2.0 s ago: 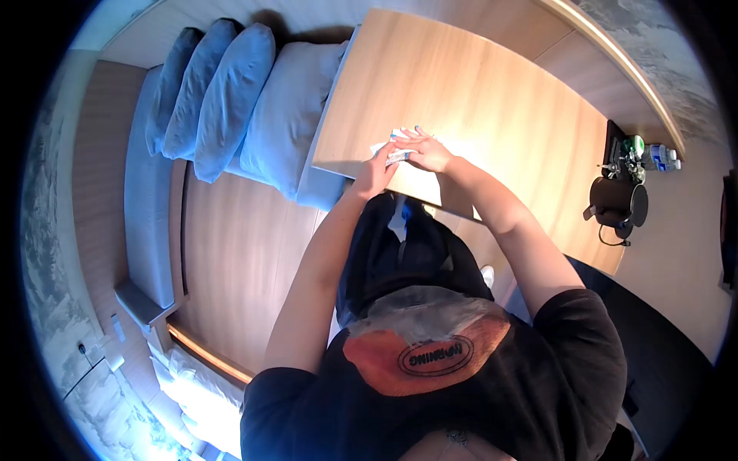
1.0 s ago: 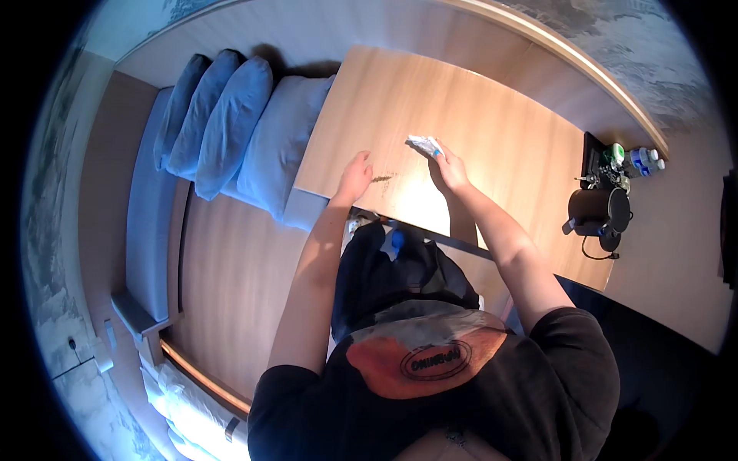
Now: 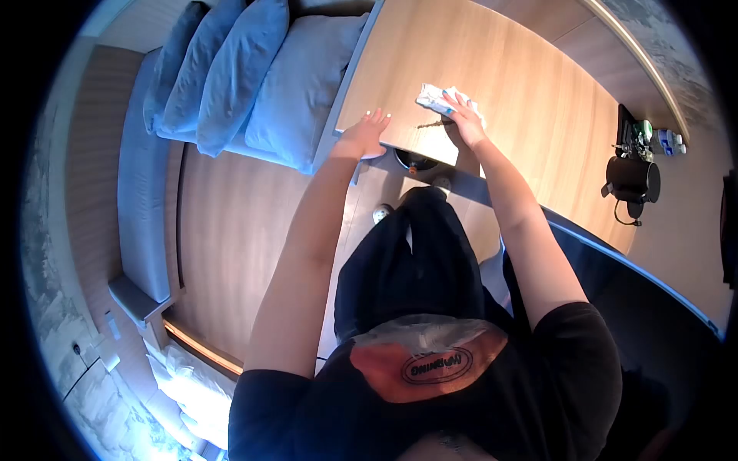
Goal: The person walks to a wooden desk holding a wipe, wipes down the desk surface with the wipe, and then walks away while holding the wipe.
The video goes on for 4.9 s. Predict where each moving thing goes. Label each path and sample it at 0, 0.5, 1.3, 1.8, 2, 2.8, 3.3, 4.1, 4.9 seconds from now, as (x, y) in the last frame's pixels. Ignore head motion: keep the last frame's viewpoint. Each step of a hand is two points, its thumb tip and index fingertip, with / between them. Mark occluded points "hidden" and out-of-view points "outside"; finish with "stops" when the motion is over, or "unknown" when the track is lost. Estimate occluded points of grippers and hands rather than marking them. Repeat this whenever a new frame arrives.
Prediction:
white wipe: (442, 101) (441, 101) (439, 101) (430, 109) (423, 110) (403, 122) (395, 128) (388, 137) (387, 145)
right hand: (452, 112)/(441, 98) (450, 112)/(441, 97) (445, 114)/(436, 101) (439, 124)/(429, 108) (432, 125)/(422, 109) (412, 135)/(403, 118) (405, 142)/(395, 124) (396, 149)/(389, 130) (389, 154)/(383, 140)

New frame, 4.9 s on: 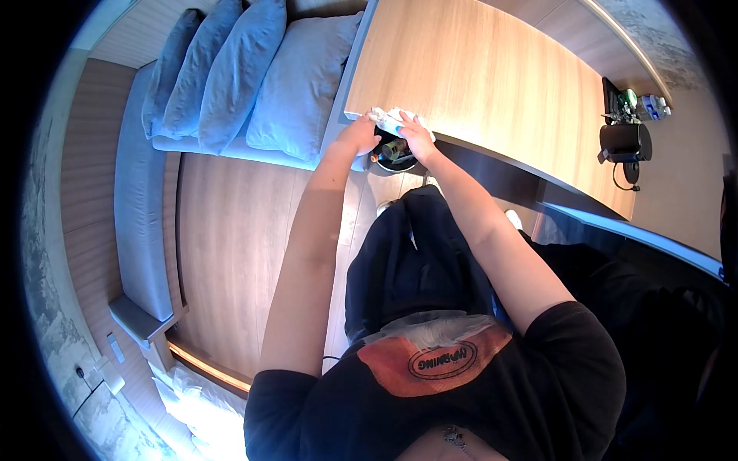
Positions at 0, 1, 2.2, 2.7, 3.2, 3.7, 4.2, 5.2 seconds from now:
white wipe: (394, 122) (451, 94) (490, 117) (455, 106) (403, 99) (397, 124) (407, 129) (368, 68)
left hand: (378, 139)/(372, 122) (415, 124)/(418, 99) (433, 131)/(437, 114) (390, 122)/(400, 104) (385, 115)/(391, 111) (378, 106)/(376, 106) (378, 90)/(381, 100) (361, 62)/(369, 57)
right hand: (397, 130)/(390, 118) (465, 97)/(452, 93) (493, 130)/(493, 116) (457, 123)/(461, 106) (410, 116)/(408, 97) (402, 137)/(394, 120) (427, 127)/(420, 131) (414, 91)/(405, 86)

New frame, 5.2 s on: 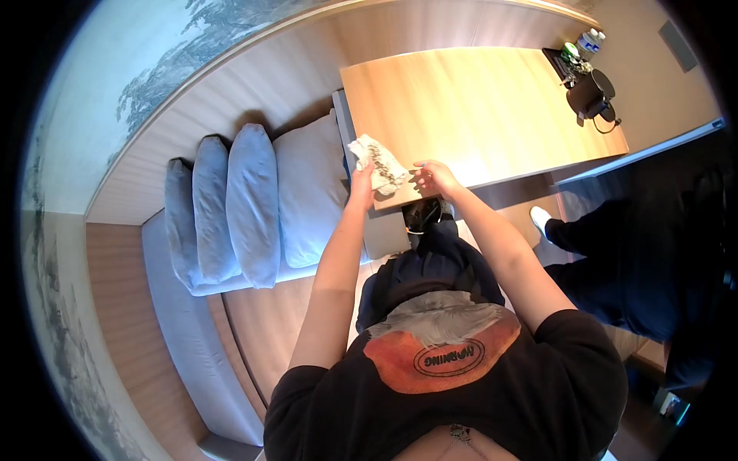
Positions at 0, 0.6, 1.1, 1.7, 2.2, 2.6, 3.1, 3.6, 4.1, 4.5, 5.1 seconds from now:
white wipe: (379, 165) (407, 118) (469, 165) (417, 177) (448, 189) (495, 191) (516, 184) (527, 160) (516, 122) (533, 123) (549, 94)
left hand: (372, 162)/(375, 155) (402, 129)/(404, 116) (459, 164)/(465, 162) (409, 171)/(421, 168) (437, 195)/(441, 186) (478, 192)/(480, 194) (506, 180)/(514, 167) (518, 145)/(520, 137) (498, 114)/(496, 106) (514, 112)/(509, 105) (506, 89)/(495, 75)
right hand: (425, 167)/(415, 165) (476, 133)/(468, 132) (480, 137)/(472, 136) (448, 180)/(438, 184) (467, 195)/(461, 185) (510, 193)/(505, 181) (540, 173)/(529, 168) (541, 152)/(525, 150) (540, 118)/(526, 110) (544, 117)/(551, 102) (536, 94)/(552, 88)

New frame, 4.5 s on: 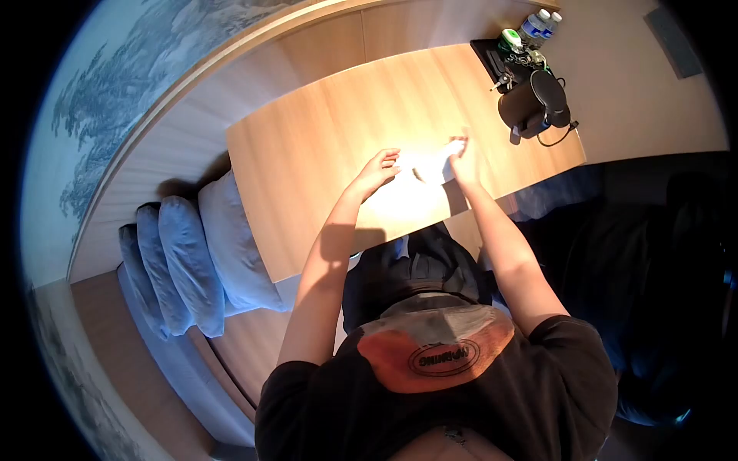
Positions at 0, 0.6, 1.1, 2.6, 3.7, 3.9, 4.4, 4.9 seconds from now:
white wipe: (437, 164) (468, 113) (461, 49) (405, 55) (448, 51) (431, 51) (343, 100) (369, 68)
left hand: (400, 167)/(397, 153) (402, 122)/(388, 106) (393, 107)/(380, 92) (351, 138)/(337, 131) (350, 137)/(337, 130) (349, 136)/(336, 128) (348, 137)/(337, 131) (309, 155)/(307, 150)
right hand: (452, 155)/(465, 131) (448, 117)/(473, 104) (443, 56)/(458, 43) (393, 67)/(405, 51) (433, 59)/(446, 46) (416, 62)/(426, 45) (351, 111)/(336, 104) (367, 80)/(365, 68)

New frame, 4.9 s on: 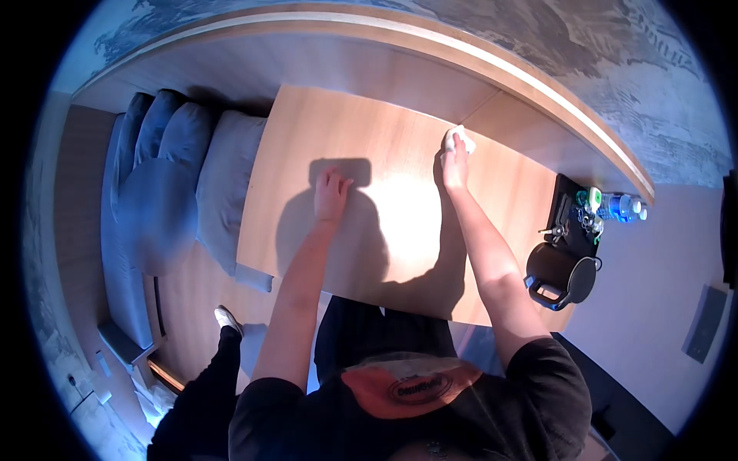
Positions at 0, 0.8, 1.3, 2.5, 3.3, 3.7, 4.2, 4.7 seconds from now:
white wipe: (459, 141) (340, 145) (349, 99) (288, 161) (342, 224) (263, 190) (282, 182) (366, 203)
left hand: (342, 183)/(344, 176) (326, 183)/(313, 168) (296, 185)/(288, 172) (293, 186)/(275, 171) (326, 212)/(342, 211) (268, 201)/(265, 191) (295, 187)/(289, 162) (367, 197)/(376, 191)
right hand: (447, 151)/(455, 135) (356, 162)/(333, 155) (352, 113)/(348, 95) (301, 179)/(278, 166) (364, 226)/(347, 211) (345, 228)/(339, 220) (407, 262)/(407, 250) (475, 257)/(478, 247)

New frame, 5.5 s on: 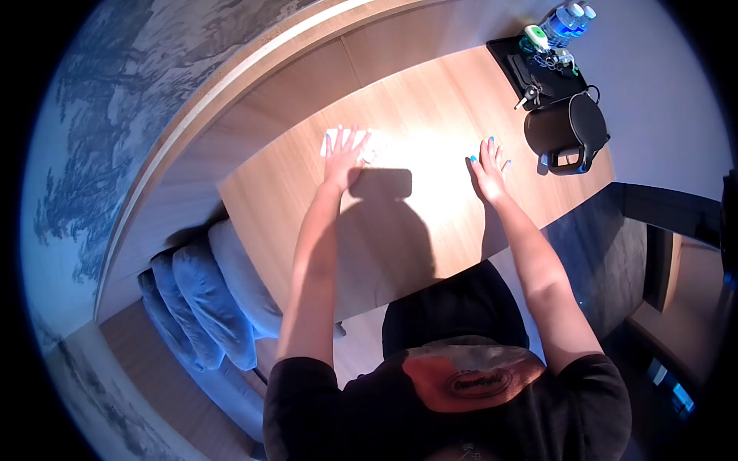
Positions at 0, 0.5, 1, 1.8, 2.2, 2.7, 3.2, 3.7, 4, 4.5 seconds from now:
white wipe: (347, 146) (371, 200) (393, 110) (464, 253) (477, 254) (536, 163) (484, 156) (427, 218) (545, 200) (532, 200)
left hand: (363, 158)/(369, 133) (378, 202)/(376, 192) (406, 124)/(412, 104) (452, 253)/(464, 243) (470, 238)/(464, 231) (471, 185)/(463, 181) (418, 233)/(405, 221) (390, 236)/(378, 227) (453, 226)/(443, 212) (433, 240)/(424, 227)

